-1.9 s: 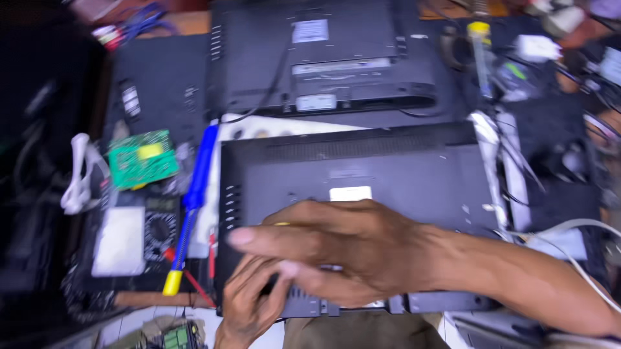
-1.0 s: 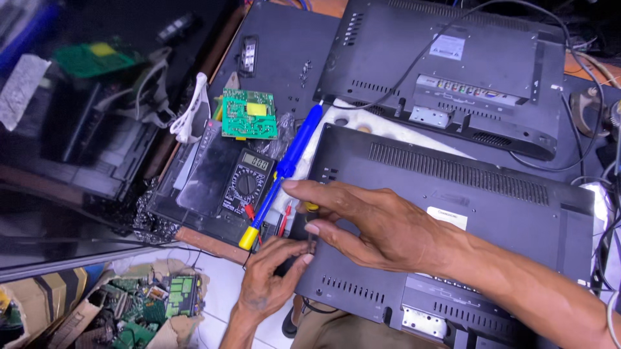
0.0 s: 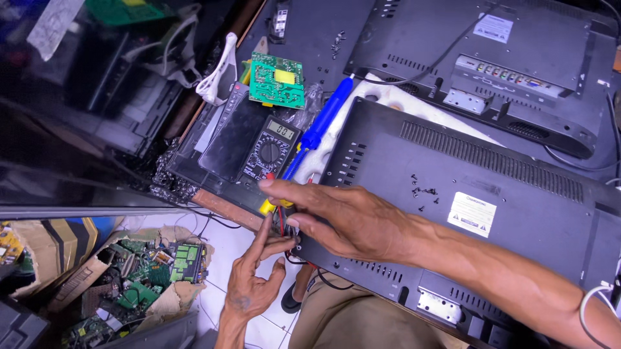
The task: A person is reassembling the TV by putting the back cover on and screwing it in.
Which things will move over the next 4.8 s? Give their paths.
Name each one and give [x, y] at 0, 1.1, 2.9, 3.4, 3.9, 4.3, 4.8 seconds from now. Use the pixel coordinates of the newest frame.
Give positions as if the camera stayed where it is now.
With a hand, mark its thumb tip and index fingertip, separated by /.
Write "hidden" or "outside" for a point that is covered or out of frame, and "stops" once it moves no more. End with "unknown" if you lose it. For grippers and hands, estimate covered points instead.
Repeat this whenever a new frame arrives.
yellow and black screwdriver: [287, 207] hidden hidden hidden [269, 234] [318, 205] [389, 164]
left hand: [281, 265]/[268, 219] [315, 268]/[293, 238] unknown
right hand: [296, 228]/[274, 190] [289, 257]/[257, 243] [299, 263]/[266, 228] [284, 268]/[254, 244] [281, 262]/[254, 228] [278, 260]/[255, 235] [275, 267]/[240, 242]

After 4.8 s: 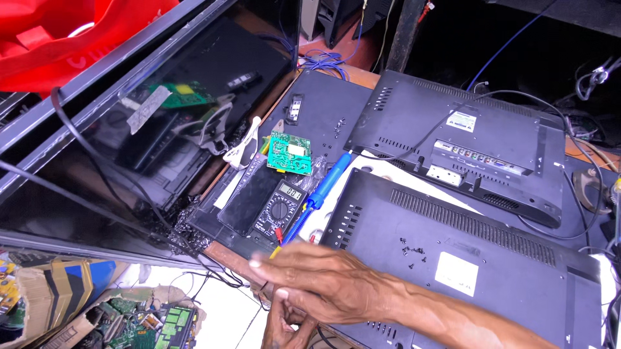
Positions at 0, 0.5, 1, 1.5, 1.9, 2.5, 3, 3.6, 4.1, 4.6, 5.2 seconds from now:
yellow and black screwdriver: [372, 218] [426, 186] [484, 194] [492, 197] [501, 195] [419, 183] [379, 186] [368, 196] [355, 185] [336, 185] [336, 189]
small black screw: hidden hidden hidden hidden [411, 242] [353, 224] [336, 230] [339, 231] [333, 226] hidden hidden
left hand: [316, 316]/[299, 295] [317, 296]/[297, 259] [343, 233]/[323, 242] [375, 240]/[366, 226] [405, 246]/[411, 241] [350, 232]/[352, 224] [339, 243]/[331, 228] [339, 244]/[334, 237] [333, 236]/[330, 224] [321, 253]/[310, 208] [324, 255]/[305, 209]
right hand: [283, 298]/[261, 271] [409, 201]/[439, 149] [470, 201]/[514, 150] [477, 207]/[509, 156] [483, 207]/[516, 156] [406, 195]/[423, 146] [369, 198]/[379, 150] [361, 209]/[356, 170] [350, 201]/[345, 157] [333, 205]/[321, 166] [328, 218]/[315, 188]

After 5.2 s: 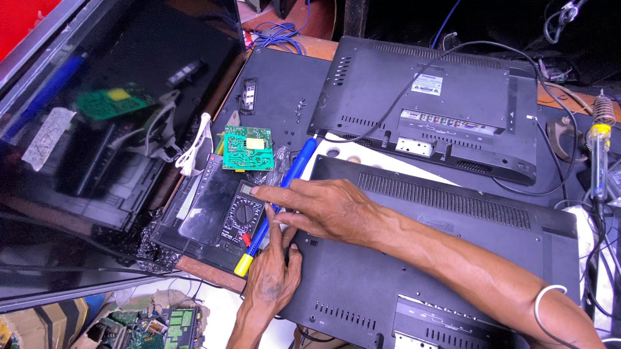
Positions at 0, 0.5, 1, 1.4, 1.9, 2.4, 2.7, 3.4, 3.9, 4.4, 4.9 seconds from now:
left hand: [294, 255]/[265, 210] [298, 256]/[265, 211] [301, 248]/[265, 205] [315, 237]/[279, 203] [318, 236]/[280, 207] [316, 237]/[284, 215] [316, 238]/[284, 212] [311, 239]/[285, 223] [286, 221]/[279, 229] [290, 219]/[285, 216] [291, 219]/[280, 223]
right hand: [280, 227]/[257, 199] [280, 218]/[262, 188] [280, 230]/[264, 191] [289, 211]/[262, 181] [290, 207]/[262, 173] [280, 219]/[262, 192] [283, 218]/[263, 193] [290, 219]/[263, 194] [282, 218]/[263, 195] [292, 217]/[266, 194] [279, 224]/[258, 200]

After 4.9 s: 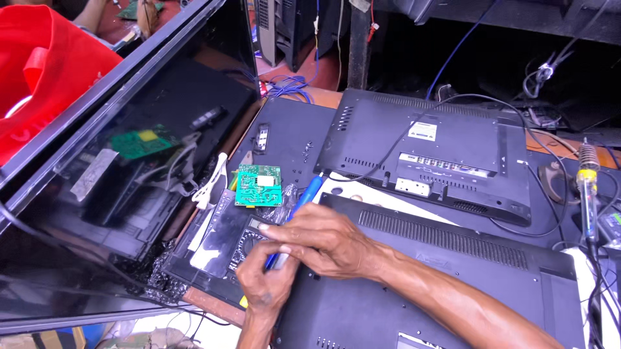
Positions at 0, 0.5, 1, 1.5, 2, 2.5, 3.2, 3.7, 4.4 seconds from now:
yellow and black screwdriver: hidden hidden hidden hidden [289, 243] [402, 220] [426, 212] [364, 171] [350, 152]
small black screw: hidden hidden hidden hidden hidden hidden [354, 248] [331, 221] [326, 206]
left hand: [297, 251]/[286, 255] [290, 252]/[283, 246] [298, 249]/[291, 249] [298, 252]/[293, 251] [288, 253]/[285, 253] [366, 270]/[373, 254] [343, 257]/[356, 248] [328, 230]/[332, 222] [329, 215]/[328, 210]
right hand: [286, 253]/[268, 231] [281, 248]/[266, 222] [296, 247]/[277, 226] [295, 247]/[280, 224] [287, 253]/[271, 227] [388, 226]/[400, 185] [415, 215]/[430, 174] [359, 173]/[362, 136] [346, 153]/[344, 118]

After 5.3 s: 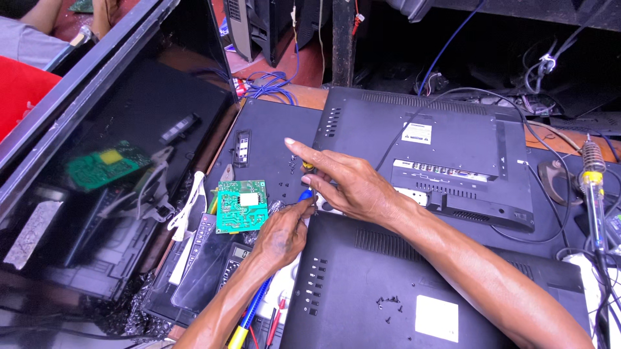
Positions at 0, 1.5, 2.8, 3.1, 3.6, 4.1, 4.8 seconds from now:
yellow and black screwdriver: [309, 172] [312, 176] [322, 175] [323, 173] stops
left hand: [299, 227]/[315, 208] [328, 248]/[303, 201] [343, 217]/[317, 217] [344, 216]/[317, 218] [345, 216]/[317, 217] [346, 214]/[318, 212] [344, 217]/[318, 217]
right hand: [308, 182]/[292, 149] [312, 177]/[294, 155] [314, 185]/[302, 154] [313, 181]/[304, 151] [324, 180]/[313, 149] [311, 189]/[305, 155] [319, 178]/[307, 153]

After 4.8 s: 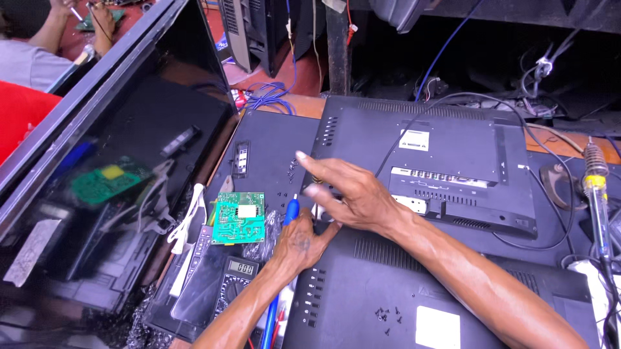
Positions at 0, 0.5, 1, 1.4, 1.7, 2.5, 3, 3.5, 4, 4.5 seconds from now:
yellow and black screwdriver: [317, 181] [315, 184] [314, 185] [312, 186] [383, 196] [572, 294] outside [608, 261] [509, 207] [463, 190]
small black screw: hidden hidden hidden hidden hidden [391, 315] [406, 300] [456, 263] [426, 236] [409, 224]
left hand: [341, 226]/[316, 226] [342, 225]/[316, 225] [342, 223]/[318, 224] [342, 226]/[318, 226] [337, 227]/[313, 226] [387, 323]/[389, 315] [400, 307]/[395, 309] [451, 272]/[451, 265] [423, 246]/[431, 237] [404, 232]/[410, 230]
right hand: [310, 190]/[297, 165] [307, 195]/[298, 170] [306, 194]/[289, 165] [308, 194]/[296, 168] [373, 209]/[385, 166] [542, 297]/outside [605, 301]/outside [570, 270]/outside [496, 214]/[517, 170] [454, 196]/[450, 166]

